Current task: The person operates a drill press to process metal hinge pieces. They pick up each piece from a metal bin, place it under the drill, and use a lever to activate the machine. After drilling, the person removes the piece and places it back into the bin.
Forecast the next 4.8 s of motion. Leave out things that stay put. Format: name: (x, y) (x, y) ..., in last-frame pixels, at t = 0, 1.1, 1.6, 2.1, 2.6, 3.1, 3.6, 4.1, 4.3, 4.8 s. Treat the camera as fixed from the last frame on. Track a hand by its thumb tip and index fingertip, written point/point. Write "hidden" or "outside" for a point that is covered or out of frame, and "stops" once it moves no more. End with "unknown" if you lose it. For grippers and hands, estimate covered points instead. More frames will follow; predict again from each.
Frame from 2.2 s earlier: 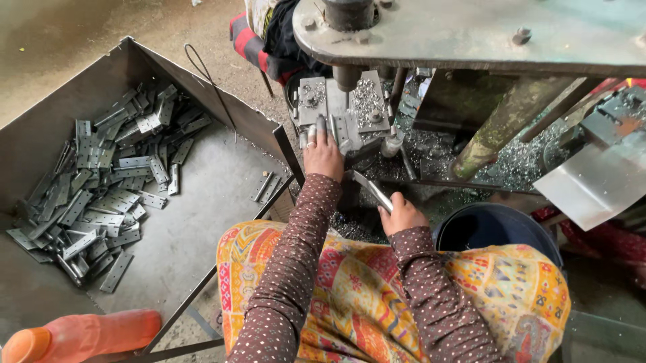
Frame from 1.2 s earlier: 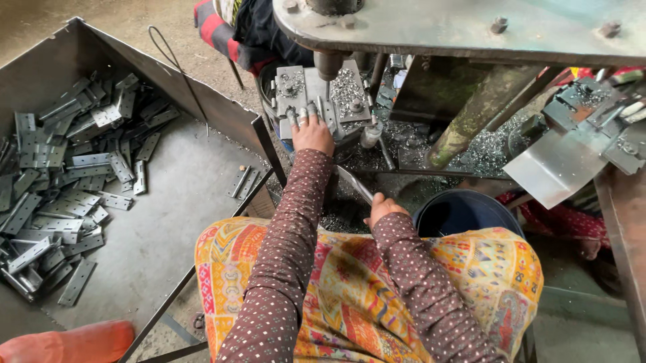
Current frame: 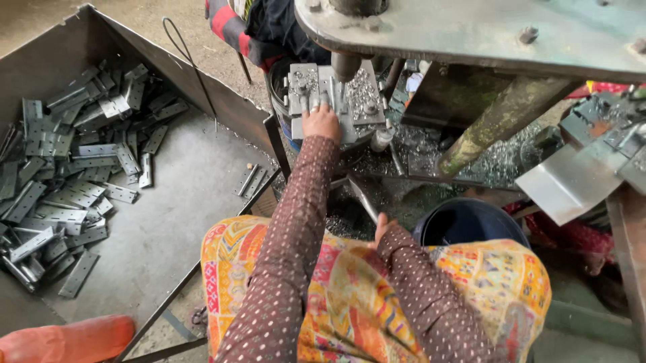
metal lever handle: (362, 199) (369, 182) (373, 180) (371, 180) (364, 185) (363, 183) (361, 194) (362, 186) (362, 186) (359, 179)
steel hinge: (336, 96) (328, 77) (328, 77) (328, 77) (328, 77) (328, 77) (324, 71) (320, 52) (322, 65) hidden
steel hinge: (248, 179) (248, 179) (230, 163) (224, 153) (263, 109) (339, 112) (333, 102) (326, 86) (328, 96) (325, 86)
steel hinge: (259, 184) (259, 184) (259, 184) (260, 156) (260, 111) (294, 122) stops
left hand: (336, 119)/(331, 113) (244, 170)/(238, 159) (226, 161)/(213, 151) (246, 159)/(230, 149) (263, 113)/(256, 101) (340, 141)/(332, 140) (333, 130)/(329, 125) (334, 118)/(330, 118) (334, 123)/(328, 125) (331, 125)/(326, 126)
right hand: (369, 232)/(386, 211) (379, 198)/(392, 193) (380, 195)/(394, 193) (379, 194)/(392, 192) (373, 200)/(386, 197) (372, 201)/(386, 198) (368, 235)/(382, 219) (369, 234)/(387, 207) (373, 225)/(389, 206) (367, 222)/(385, 200)

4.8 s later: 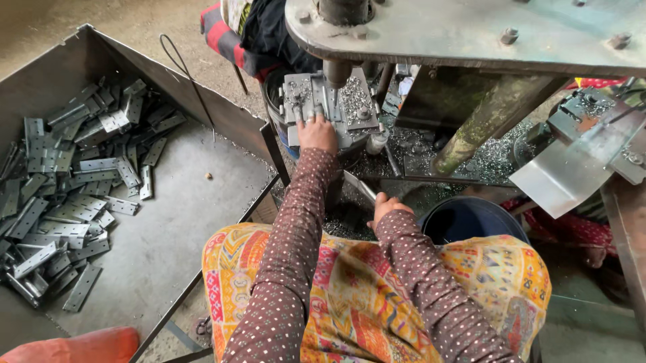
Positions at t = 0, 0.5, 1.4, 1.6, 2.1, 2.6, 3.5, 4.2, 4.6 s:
steel hinge: (295, 135) (295, 135) (328, 126) (328, 123) (329, 118) (331, 107) (329, 93) (330, 99) (330, 99)
left hand: (331, 135)/(326, 136) (322, 123)/(320, 125) (326, 131)/(323, 128) (326, 135)/(325, 125) (330, 140)/(323, 130) (333, 131)/(329, 128) (333, 129)/(328, 133) (293, 164)/(288, 153) (207, 158)/(202, 150)
right hand: (369, 228)/(386, 207) (365, 232)/(382, 210) (370, 215)/(383, 209) (370, 214)/(383, 208) (371, 224)/(383, 215) (374, 226)/(390, 210) (373, 233)/(390, 213) (353, 209)/(362, 187) (253, 145)/(245, 128)

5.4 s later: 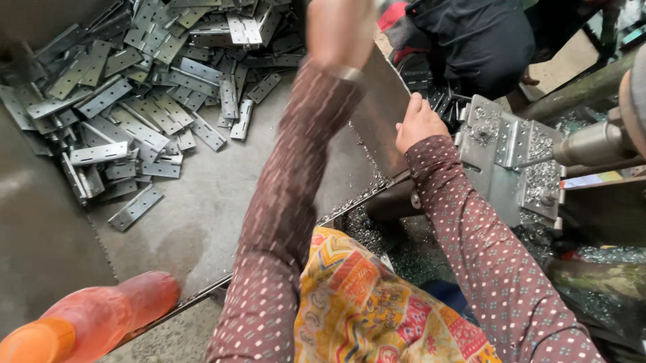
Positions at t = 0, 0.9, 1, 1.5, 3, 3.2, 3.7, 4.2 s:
bent wire hook tool: hidden (272, 93) (263, 61) (261, 3) (237, 57) (238, 135) (194, 17) (189, 76)
pile of steel hinges: (141, 91) (141, 91) (141, 91) (141, 91) (171, 88) (180, 100) (177, 103) (193, 95)
left hand: (345, 27)/(349, 2) (268, 166)/(267, 150) (263, 137)/(261, 118) (250, 46)/(244, 42) (216, 128)/(218, 92) (213, 189)/(212, 177) (213, 65)/(199, 47) (194, 145)/(183, 122)
right hand: (399, 128)/(418, 101) (396, 134)/(422, 97) (395, 135)/(422, 97) (395, 139)/(423, 104) (391, 143)/(421, 102) (390, 146)/(421, 104) (388, 148)/(420, 105) (391, 143)/(424, 103)

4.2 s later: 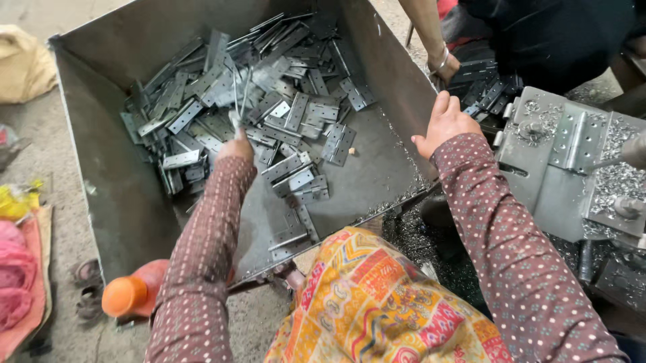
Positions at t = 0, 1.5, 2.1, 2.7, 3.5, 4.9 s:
bent wire hook tool: (240, 96) hidden (296, 81) (311, 60) (257, 113) (243, 100)
pile of steel hinges: (242, 111) (244, 124) (249, 115) (247, 126) (258, 123) (262, 130)
left hand: (244, 153)/(236, 134) (310, 54)/(307, 65) (277, 142)/(278, 114) (311, 91)/(308, 79) (240, 194)/(241, 169) (241, 171)/(234, 140)

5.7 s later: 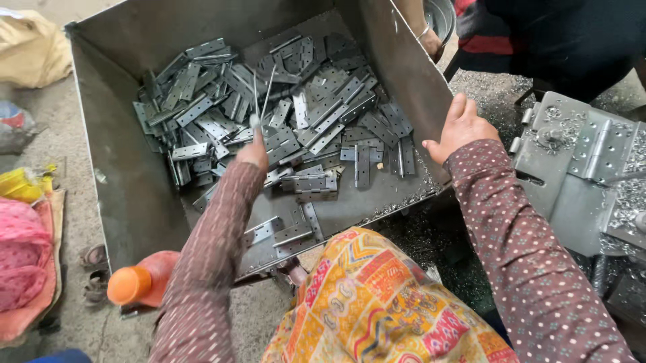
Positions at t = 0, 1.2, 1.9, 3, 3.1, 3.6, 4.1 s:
bent wire hook tool: (261, 99) (288, 93) (200, 93) (191, 107) (152, 98) (162, 105) (237, 174)
pile of steel hinges: (273, 121) (275, 116) (281, 141) (276, 139) (281, 140) (280, 138) (285, 145)
left hand: (258, 145)/(251, 129) (283, 146)/(284, 116) (216, 167)/(196, 134) (224, 179)/(194, 149) (193, 154)/(162, 131) (206, 144)/(166, 124) (260, 232)/(242, 203)
right hand: (427, 145)/(469, 92) (430, 146)/(468, 100) (431, 150)/(473, 103) (435, 148)/(479, 96) (436, 149)/(480, 100) (433, 152)/(477, 109) (427, 147)/(474, 92)

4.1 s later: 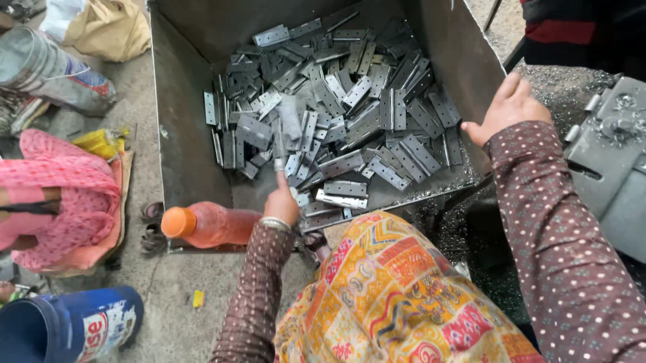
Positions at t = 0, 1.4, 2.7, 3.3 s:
bent wire hook tool: (279, 136) (280, 124) (280, 189) (478, 207)
pile of steel hinges: (328, 111) (334, 109) (302, 132) (302, 132)
left hand: (291, 193)/(279, 164) (289, 177)/(278, 158) (283, 257)/(274, 230) (423, 295)/(422, 258)
right hand: (469, 127)/(529, 74) (478, 128)/(541, 74) (449, 184)/(478, 143) (453, 309)/(467, 291)

